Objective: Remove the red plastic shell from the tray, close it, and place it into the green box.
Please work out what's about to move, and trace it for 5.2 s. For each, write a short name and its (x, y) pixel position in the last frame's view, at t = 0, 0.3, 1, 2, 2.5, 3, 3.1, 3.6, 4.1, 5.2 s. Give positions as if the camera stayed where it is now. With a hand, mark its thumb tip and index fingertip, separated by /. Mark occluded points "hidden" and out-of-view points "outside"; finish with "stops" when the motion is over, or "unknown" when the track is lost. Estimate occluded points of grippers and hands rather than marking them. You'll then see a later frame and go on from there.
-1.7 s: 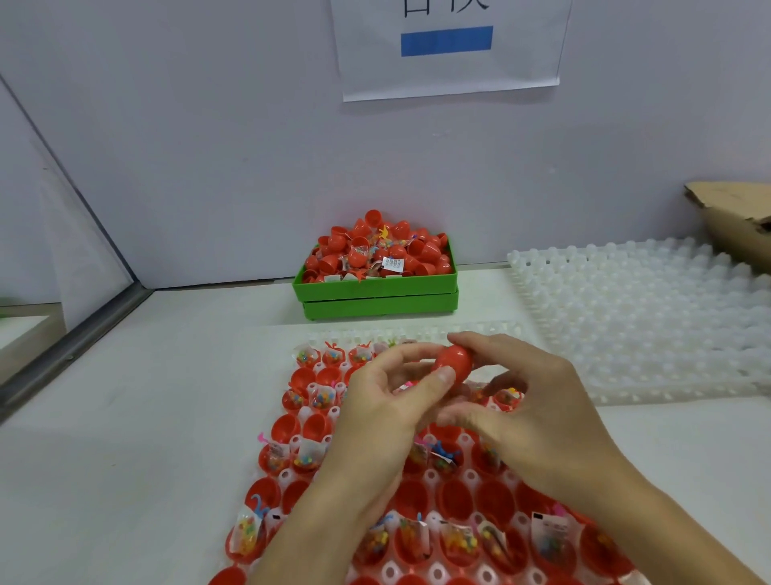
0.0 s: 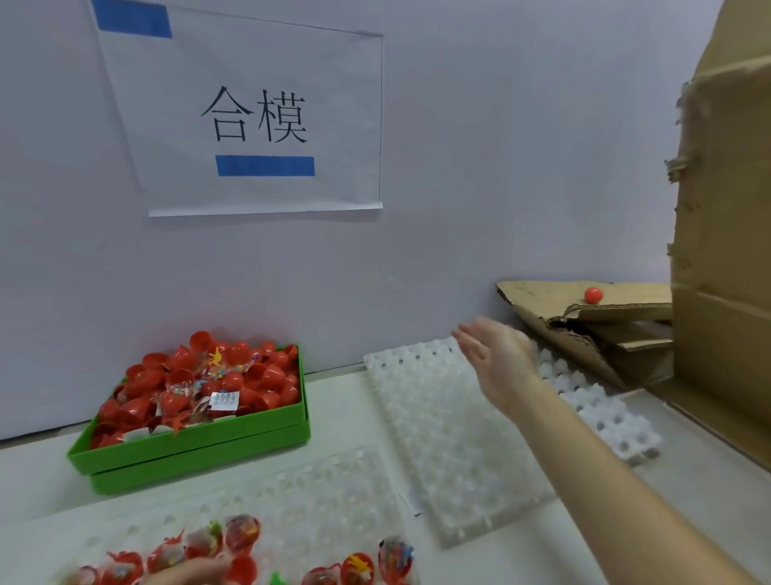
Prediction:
red plastic egg shell: (242, 546) (242, 546) (231, 558) outside outside outside outside outside outside outside
right hand: (468, 329)/(468, 325) (341, 471)/(319, 483) (241, 533)/(226, 544) outside outside outside outside (311, 578)/outside outside outside

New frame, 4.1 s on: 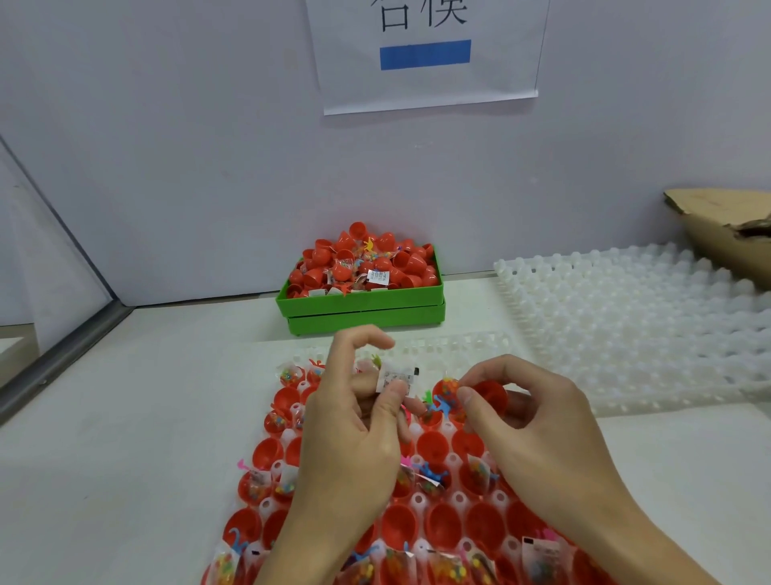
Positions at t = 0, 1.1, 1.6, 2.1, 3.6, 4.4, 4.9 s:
red plastic egg shell: (467, 396) (447, 407) (447, 400) (461, 383) (452, 390) (457, 391) (456, 399)
left hand: (397, 377)/(407, 350) (423, 401)/(414, 391) (426, 379)/(424, 384) (463, 393)/(445, 372) (459, 415)/(456, 396) (451, 410)/(461, 374) (447, 412)/(464, 380)
right hand: (456, 390)/(458, 394) (437, 411)/(437, 409) (439, 397)/(445, 402) (461, 378)/(463, 393) (464, 430)/(451, 377) (457, 415)/(452, 364) (458, 416)/(454, 382)

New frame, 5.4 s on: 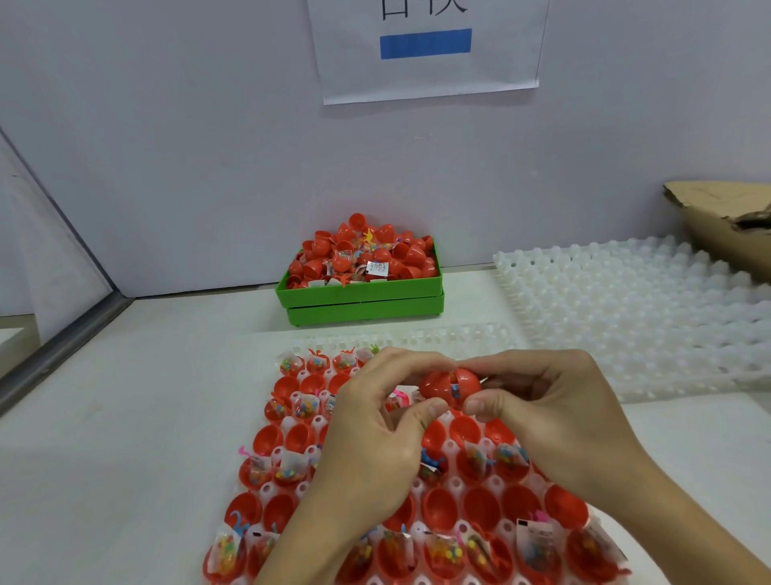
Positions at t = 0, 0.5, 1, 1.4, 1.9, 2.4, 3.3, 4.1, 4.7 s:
left hand: (441, 398)/(463, 364) (437, 397)/(458, 363) (435, 397)/(455, 355) (442, 396)/(456, 358) (437, 400)/(455, 364) (427, 388)/(439, 359) (474, 404)/(439, 336) (441, 379)/(459, 352) (431, 371)/(446, 355)
right hand: (459, 405)/(450, 370) (450, 401)/(448, 365) (458, 405)/(442, 371) (454, 398)/(452, 366) (461, 402)/(444, 380) (453, 392)/(430, 355) (445, 394)/(440, 350) (430, 417)/(427, 359) (462, 386)/(452, 355)

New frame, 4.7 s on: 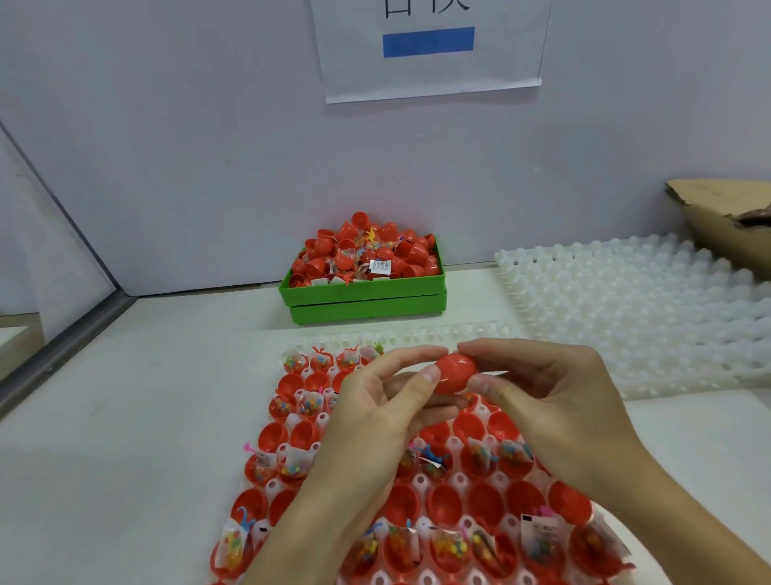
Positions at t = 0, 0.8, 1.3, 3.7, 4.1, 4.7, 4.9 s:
red plastic egg shell: (453, 373) (443, 372) (448, 383) outside hidden hidden hidden
left hand: (436, 368)/(450, 352) (461, 386)/(461, 362) (473, 406)/(467, 370) unknown
right hand: (467, 383)/(457, 351) (461, 384)/(451, 361) (466, 383)/(446, 378) (609, 254)/(583, 246) (447, 352)/(436, 366) (367, 351)/(364, 356) (369, 360)/(372, 356)

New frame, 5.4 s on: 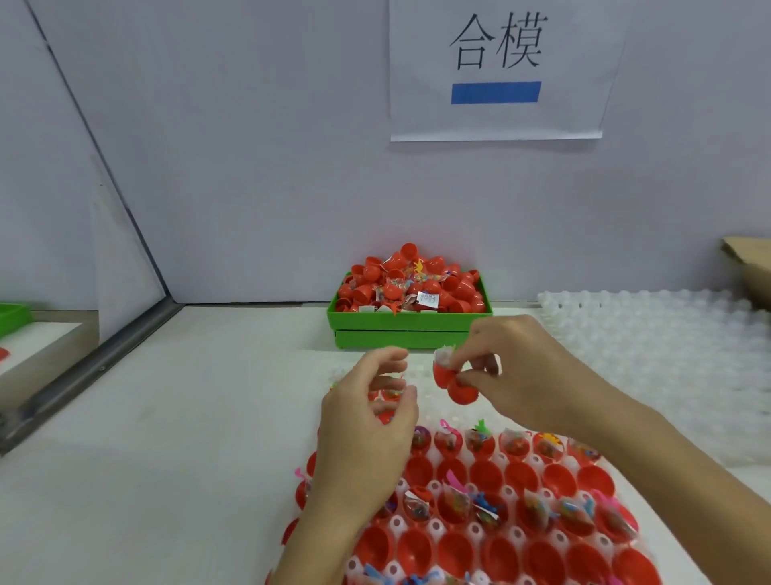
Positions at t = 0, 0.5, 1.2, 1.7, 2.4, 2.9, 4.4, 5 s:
red plastic egg shell: (454, 378) (499, 432) (517, 424) (533, 436) (514, 429) (527, 426) (519, 425) (517, 427)
left hand: (416, 385)/(417, 356) (490, 449)/(490, 385) (519, 457)/(510, 407) (535, 468)/(530, 421) (524, 455)/(509, 424) (524, 440)/(526, 418) (528, 441)/(532, 394) (529, 451)/(543, 405)
right hand: (453, 372)/(439, 376) (529, 412)/(512, 378) (531, 440)/(523, 411) (523, 435)/(523, 436) (534, 448)/(517, 410) (540, 443)/(530, 391) (529, 451)/(531, 399) (527, 451)/(525, 402)

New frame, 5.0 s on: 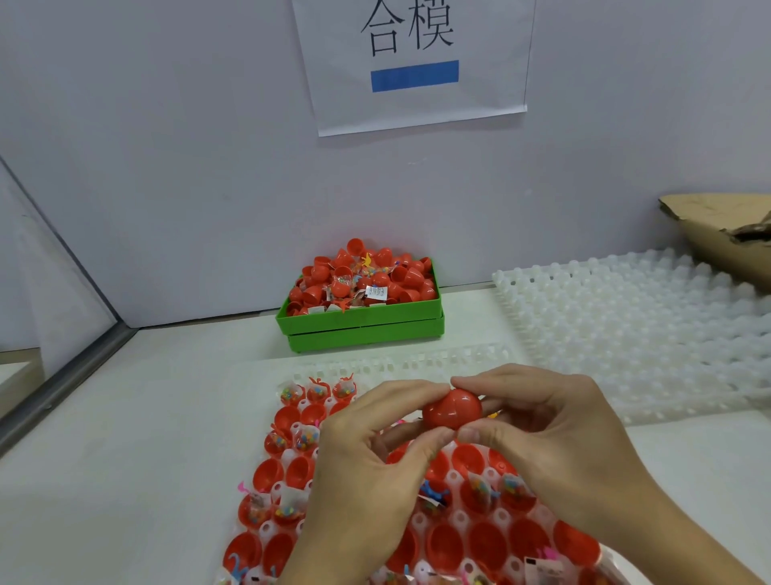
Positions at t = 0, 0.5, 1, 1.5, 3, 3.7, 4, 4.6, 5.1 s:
red plastic egg shell: (452, 410) (448, 412) (441, 414) (458, 409) (453, 411) (401, 388) (420, 392) (440, 393) (543, 323)
left hand: (452, 433)/(460, 386) (440, 425)/(456, 388) (430, 423)/(444, 384) (481, 431)/(461, 386) (444, 417)/(439, 402) (368, 379)/(423, 380) (443, 407)/(423, 358) (466, 407)/(456, 345) (459, 332)/(458, 279)
right hand: (456, 433)/(445, 384) (460, 422)/(445, 393) (459, 421)/(431, 390) (453, 409)/(432, 396) (451, 436)/(452, 403) (454, 407)/(458, 369) (460, 396)/(439, 401) (458, 382)/(437, 388) (544, 313)/(527, 331)

